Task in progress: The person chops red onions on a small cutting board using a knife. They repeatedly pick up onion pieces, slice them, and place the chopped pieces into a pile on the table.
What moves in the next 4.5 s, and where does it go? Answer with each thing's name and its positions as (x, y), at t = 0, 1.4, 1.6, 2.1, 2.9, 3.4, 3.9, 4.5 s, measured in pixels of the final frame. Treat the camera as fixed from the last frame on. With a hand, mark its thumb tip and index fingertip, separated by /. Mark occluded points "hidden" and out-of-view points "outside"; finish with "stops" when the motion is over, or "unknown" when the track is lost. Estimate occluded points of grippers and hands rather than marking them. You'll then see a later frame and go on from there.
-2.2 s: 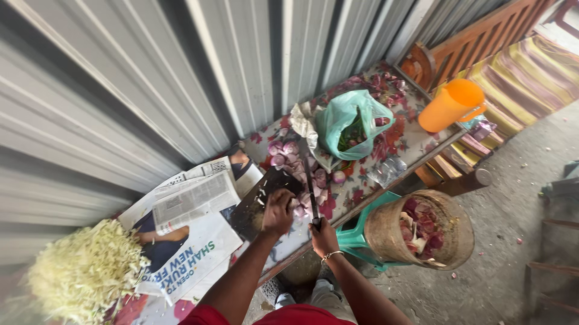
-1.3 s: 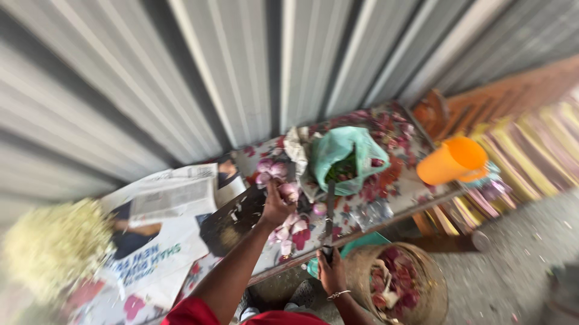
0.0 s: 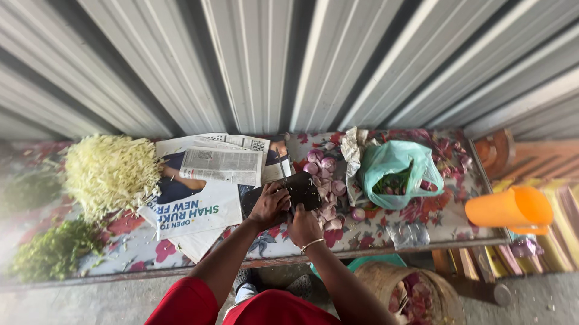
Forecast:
long black-handled knife: (290, 197) (281, 191) (281, 217) (279, 224) (282, 196) (278, 213) (294, 205) (284, 210)
left hand: (289, 213)/(290, 199) (277, 205)/(280, 200) (278, 204)/(281, 201) (276, 204)/(280, 200) (277, 206)/(282, 202) (278, 205)/(282, 201) (282, 211)/(285, 203) (277, 204)/(280, 203)
right hand: (289, 215)/(298, 212) (277, 216)/(287, 217) (274, 236)/(281, 234) (275, 238)/(283, 237) (277, 224)/(285, 222) (272, 225)/(278, 227) (286, 226)/(296, 227) (276, 233)/(285, 228)

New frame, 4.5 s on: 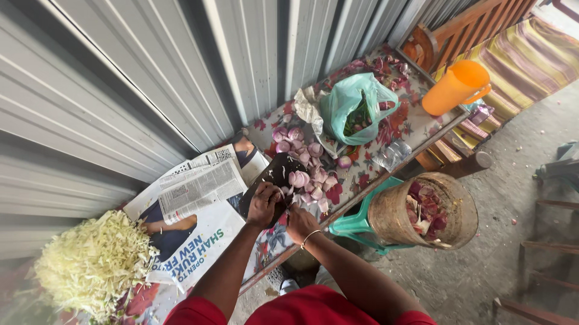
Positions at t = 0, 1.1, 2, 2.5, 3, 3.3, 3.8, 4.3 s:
long black-handled knife: (283, 196) (272, 184) (287, 183) (287, 199) (274, 187) (275, 191) (286, 185) (341, 177)
left hand: (276, 194)/(277, 191) (273, 198)/(276, 192) (282, 195)/(279, 189) (274, 197)/(276, 192) (272, 198)/(273, 192) (272, 198)/(273, 193) (281, 199)/(282, 193) (329, 193)/(328, 175)
right hand: (288, 219)/(293, 211) (284, 215)/(292, 212) (291, 209)/(301, 206) (293, 220)/(299, 214) (287, 220)/(290, 215) (288, 223)/(293, 215) (290, 213)/(297, 213) (336, 206)/(338, 211)

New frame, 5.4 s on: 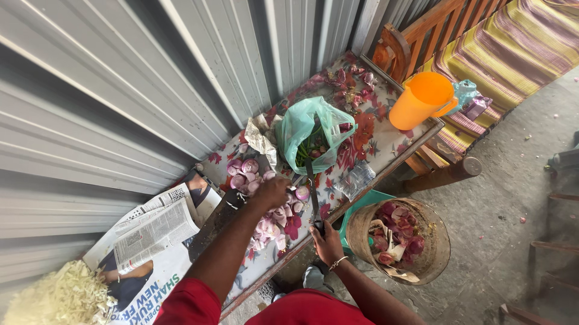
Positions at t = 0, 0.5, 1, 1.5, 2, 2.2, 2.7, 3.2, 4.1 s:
long black-handled knife: (314, 194) (322, 199) (236, 214) (236, 218) (229, 216) (229, 214) (231, 222) (246, 221) (251, 221)
peeled red onion: (302, 193) (287, 195) (231, 228) (230, 229) (227, 229) (229, 228) (230, 229) (241, 229) (243, 230)
left hand: (288, 198)/(290, 185) (293, 203)/(289, 189) (228, 230)/(228, 225) (225, 233)/(227, 226) (225, 233)/(227, 227) (226, 232)/(228, 228) (227, 233)/(227, 228) (241, 233)/(237, 228) (235, 230)/(234, 227)
right hand: (310, 228)/(314, 231) (313, 231)/(317, 235) (246, 240)/(253, 231) (249, 246)/(255, 239) (242, 250)/(249, 241) (243, 247)/(251, 239) (239, 248)/(249, 240) (254, 247)/(263, 239) (255, 245)/(257, 238)

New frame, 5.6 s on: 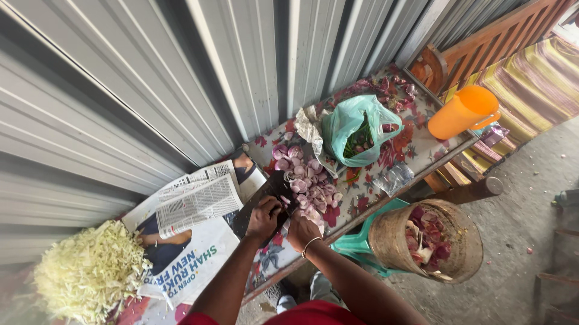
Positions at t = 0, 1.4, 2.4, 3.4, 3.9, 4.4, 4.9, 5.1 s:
long black-handled knife: (280, 200) (342, 194) (346, 193) (283, 207) (285, 202) (289, 211) (288, 215) (286, 215)
peeled red onion: hidden hidden (306, 173) (277, 198) (277, 210) stops
left hand: (277, 210)/(279, 205) (314, 186)/(313, 172) (312, 180)/(301, 168) (272, 203)/(271, 197) (278, 207)/(279, 204) (276, 209)/(278, 205) stops
right hand: (291, 229)/(298, 218) (339, 225)/(342, 230) (342, 223)/(346, 227) (287, 226)/(295, 224) (292, 223)/(300, 217) (293, 224)/(299, 218) stops

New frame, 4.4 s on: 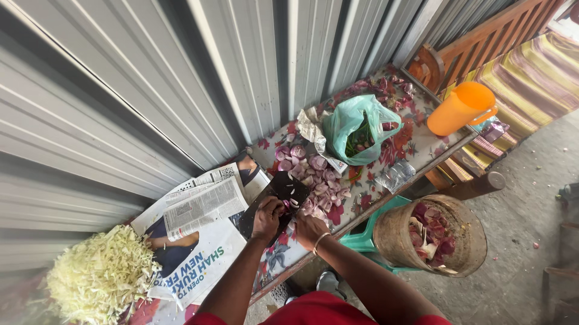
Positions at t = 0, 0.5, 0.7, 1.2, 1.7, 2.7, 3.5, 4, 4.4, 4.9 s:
long black-handled knife: (291, 208) (290, 212) (288, 212) (287, 207) (285, 194) (284, 203) (338, 185) (295, 197) (293, 204) (292, 206)
peeled red onion: hidden hidden hidden hidden hidden hidden (308, 165) (287, 199) stops
left hand: (278, 205)/(280, 201) (277, 206)/(278, 202) (276, 207)/(277, 203) (275, 206)/(277, 202) (280, 206)/(280, 202) (278, 209)/(280, 204) (312, 172)/(307, 161) (285, 197)/(285, 194) (283, 199)/(285, 195) (280, 200)/(283, 197)
right hand: (295, 220)/(301, 214) (294, 221)/(298, 215) (291, 220)/(297, 215) (291, 219)/(297, 208) (297, 217)/(302, 211) (295, 225)/(302, 214) (334, 215)/(339, 220) (299, 213)/(305, 207) (299, 218)/(303, 210) (294, 218)/(300, 212)

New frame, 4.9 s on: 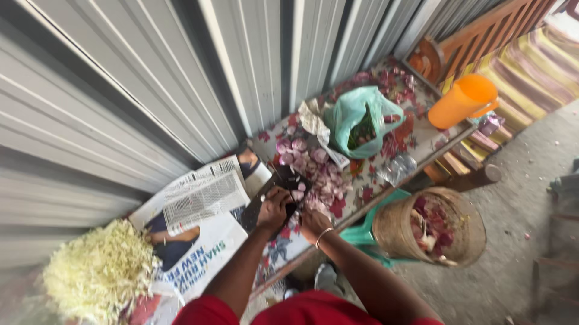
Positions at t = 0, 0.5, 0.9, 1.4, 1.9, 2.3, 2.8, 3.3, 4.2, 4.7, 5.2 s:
long black-handled knife: (296, 205) (294, 205) (284, 191) (286, 199) (297, 194) (291, 194) (286, 196) (287, 194) (350, 187) (343, 181) (318, 192)
peeled red onion: (319, 155) (319, 155) (319, 155) (319, 155) (319, 155) (319, 155) (319, 155) (319, 155) (322, 153) (312, 167) (297, 190)
left hand: (284, 199)/(287, 196) (283, 201)/(285, 196) (280, 203)/(284, 198) (281, 201)/(285, 196) (289, 201)/(289, 196) (284, 201)/(285, 198) (282, 199)/(284, 195) (284, 197)/(285, 193) (326, 164)/(328, 147) (318, 165)/(312, 161) (302, 203)/(296, 185)
right hand: (298, 217)/(304, 210) (299, 220)/(304, 213) (292, 220)/(297, 216) (294, 220)/(301, 216) (301, 217)/(309, 214) (302, 220)/(308, 216) (298, 219)/(303, 213) (295, 218)/(300, 210) (350, 217)/(354, 218) (340, 212)/(344, 215) (318, 219)/(323, 220)

